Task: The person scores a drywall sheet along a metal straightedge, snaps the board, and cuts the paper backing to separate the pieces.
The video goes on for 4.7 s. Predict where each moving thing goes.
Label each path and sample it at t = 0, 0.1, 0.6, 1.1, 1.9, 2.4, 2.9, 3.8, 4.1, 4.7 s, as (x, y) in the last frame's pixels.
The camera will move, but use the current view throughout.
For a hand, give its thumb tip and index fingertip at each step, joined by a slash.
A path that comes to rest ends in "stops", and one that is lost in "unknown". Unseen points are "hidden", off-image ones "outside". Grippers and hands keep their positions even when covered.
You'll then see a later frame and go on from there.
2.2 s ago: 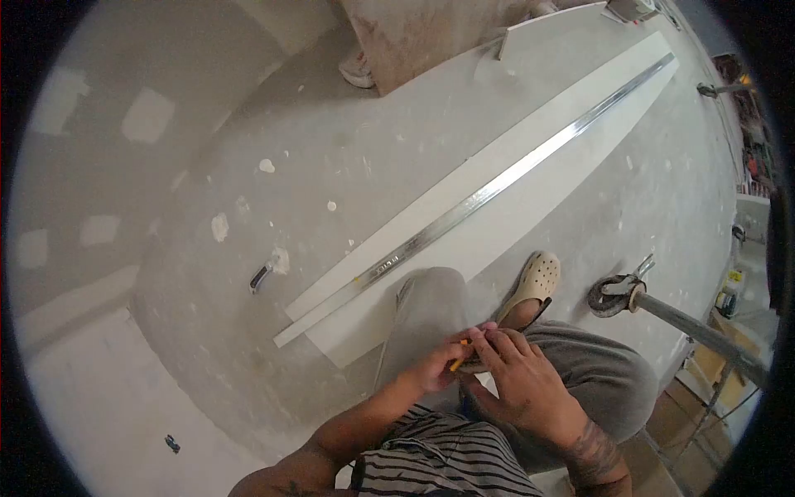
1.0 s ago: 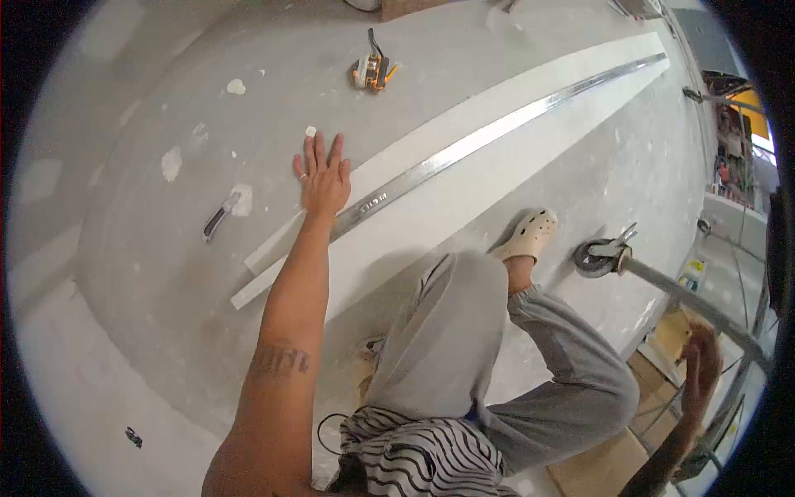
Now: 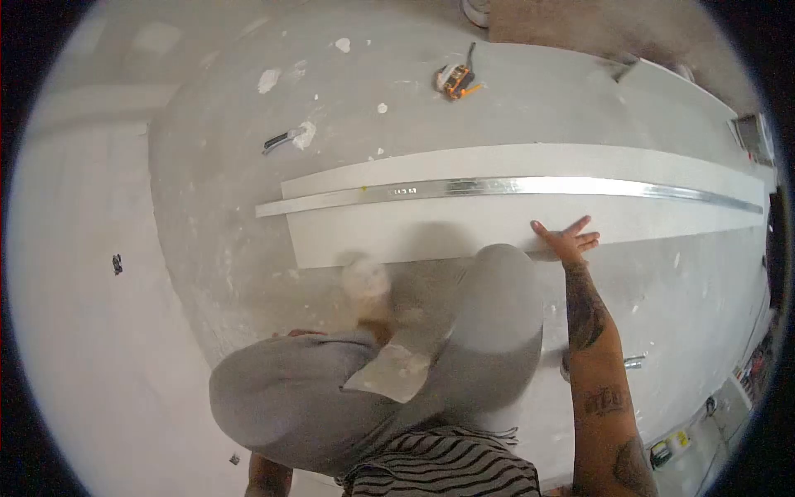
silver and black utility knife: (281, 139) (281, 139) (286, 135) (265, 196) (280, 219) (289, 211) (300, 175) (324, 148) stops
long metal straightedge: (515, 186) (515, 186) (515, 186) (497, 194) (516, 240) (512, 242) (528, 253) (502, 236) stops
left hand: (326, 327)/(337, 329) (331, 311)/(341, 313) (279, 143)/(278, 130) (264, 199)/(260, 187) (281, 222)/(275, 211) (287, 217)/(281, 207) (299, 183)/(292, 166) (291, 219)/(283, 213) stops
right hand: (535, 222)/(590, 217) (535, 221)/(589, 216) (580, 246)/(573, 233) (618, 231)/(621, 232) (629, 210)/(637, 211) (627, 196)/(633, 197) (630, 200)/(634, 211) (629, 194)/(619, 199) (628, 194)/(618, 201) (622, 188)/(615, 202)

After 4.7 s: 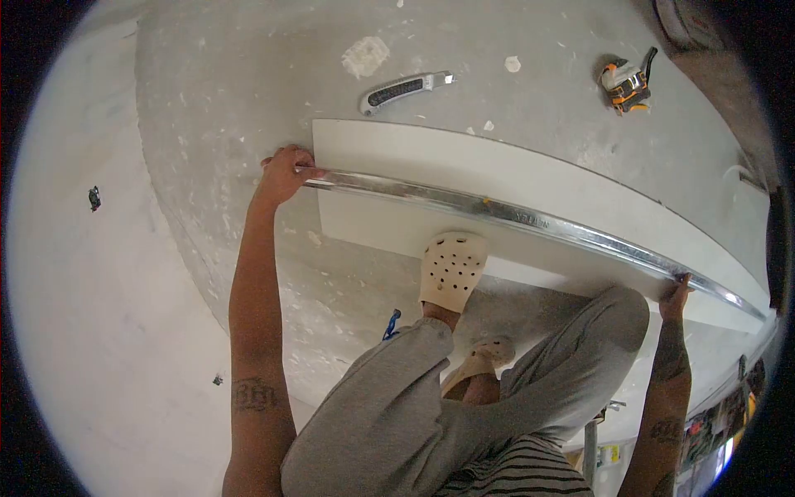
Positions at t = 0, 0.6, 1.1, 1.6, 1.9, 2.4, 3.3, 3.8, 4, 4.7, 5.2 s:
long metal straightedge: (544, 224) (565, 231) (634, 258) (573, 235) (552, 227) (552, 229) (547, 228) (547, 229) (547, 230) (544, 228) (643, 259)
left hand: (322, 170)/(309, 165) (321, 172)/(304, 166) (294, 169)/(286, 155) (328, 174)/(313, 165) (326, 179)/(310, 169) (325, 181)/(309, 172) (323, 178)/(309, 171) (325, 177)/(309, 171) (323, 178)/(308, 171) (323, 176)/(310, 168) (305, 168)/(297, 154)
right hand: (690, 270)/(678, 277) (687, 273)/(678, 269) (689, 270)/(692, 287) (683, 270)/(674, 267) (688, 277)/(680, 269) (689, 271)/(677, 271) (683, 275)/(676, 269) (688, 272)/(676, 266) (688, 272)/(677, 265) (687, 272)/(677, 270) (691, 277)/(695, 289)

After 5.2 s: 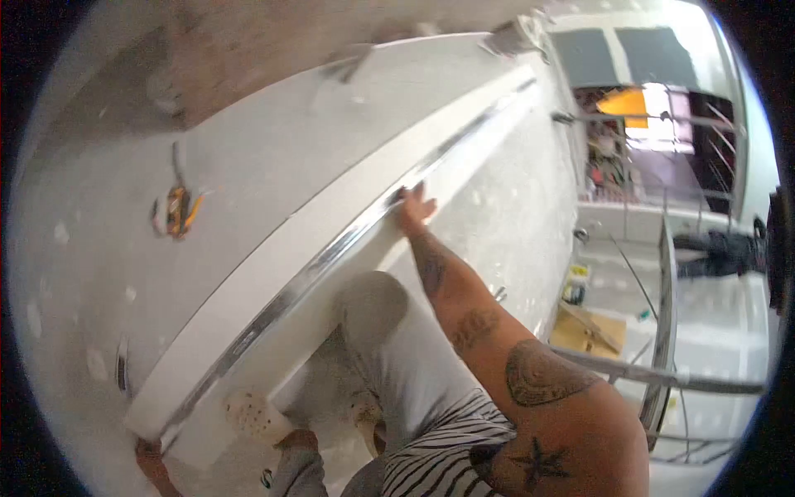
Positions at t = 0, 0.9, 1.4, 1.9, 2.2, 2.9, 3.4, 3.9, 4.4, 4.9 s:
long metal straightedge: (342, 244) (360, 225) (353, 231) (358, 226) stops

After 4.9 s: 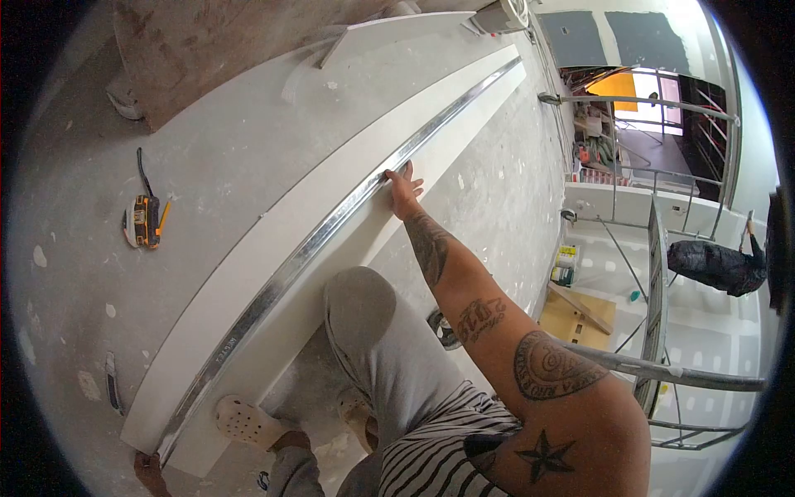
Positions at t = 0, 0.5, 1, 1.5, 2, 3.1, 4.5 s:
long metal straightedge: (337, 219) (336, 219) (335, 220) (337, 219) (335, 220) (240, 333) (256, 306)
left hand: (150, 451)/(141, 446) (154, 453)/(146, 451) (154, 451)/(146, 451) (154, 452)/(142, 446) (154, 454)/(149, 454) (156, 453)/(148, 456) (129, 443)/(117, 441)

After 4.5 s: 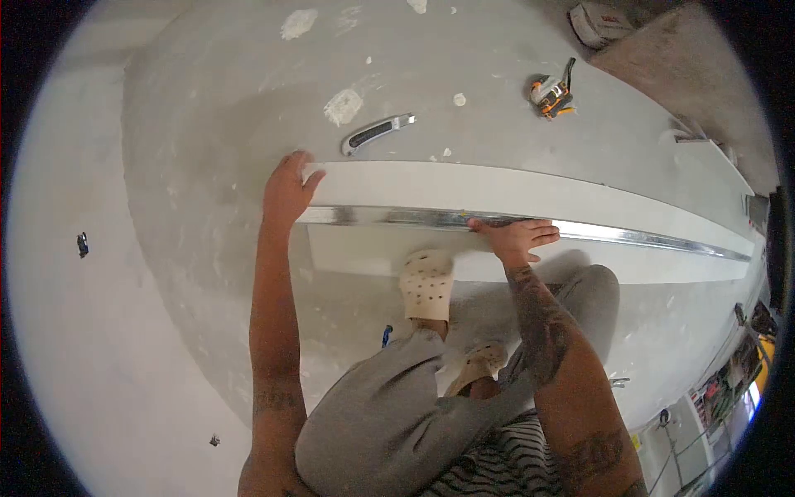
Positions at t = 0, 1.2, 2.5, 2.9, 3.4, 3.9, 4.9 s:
silver and black utility knife: (375, 132) (375, 132) (375, 132) (375, 132) (390, 121) (373, 138) (412, 168)
long metal straightedge: (528, 225) (518, 226) (611, 236) (628, 239) (560, 225) stops
left hand: (323, 171)/(309, 158) (305, 207)/(300, 205) (289, 208)/(290, 196) (294, 206)/(293, 198) (399, 119)/(392, 97) (387, 145)/(376, 135) (408, 181)/(412, 172)
right hand: (473, 220)/(551, 224) (475, 220)/(551, 222) (467, 220)/(538, 222) (464, 221)/(540, 222) (446, 214)/(529, 218) (452, 215)/(536, 221) unknown

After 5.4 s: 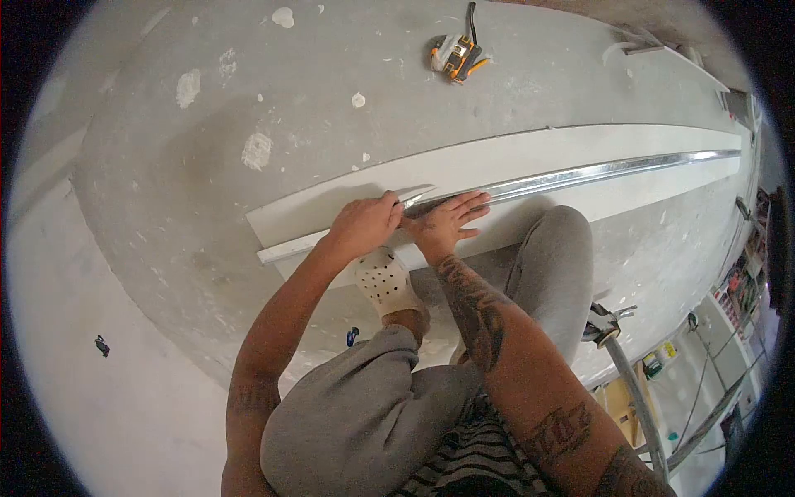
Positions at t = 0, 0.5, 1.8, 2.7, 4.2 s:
silver and black utility knife: (400, 203) (413, 206) (224, 272) (426, 201) (357, 198)
left hand: (401, 206)/(387, 201) (422, 215)/(399, 216) (227, 276)/(214, 276) (438, 206)/(414, 210) (354, 227)/(346, 202)
right hand: (398, 212)/(480, 190) (412, 211)/(477, 191) (398, 216)/(480, 194) (425, 206)/(478, 193) (403, 214)/(483, 192)

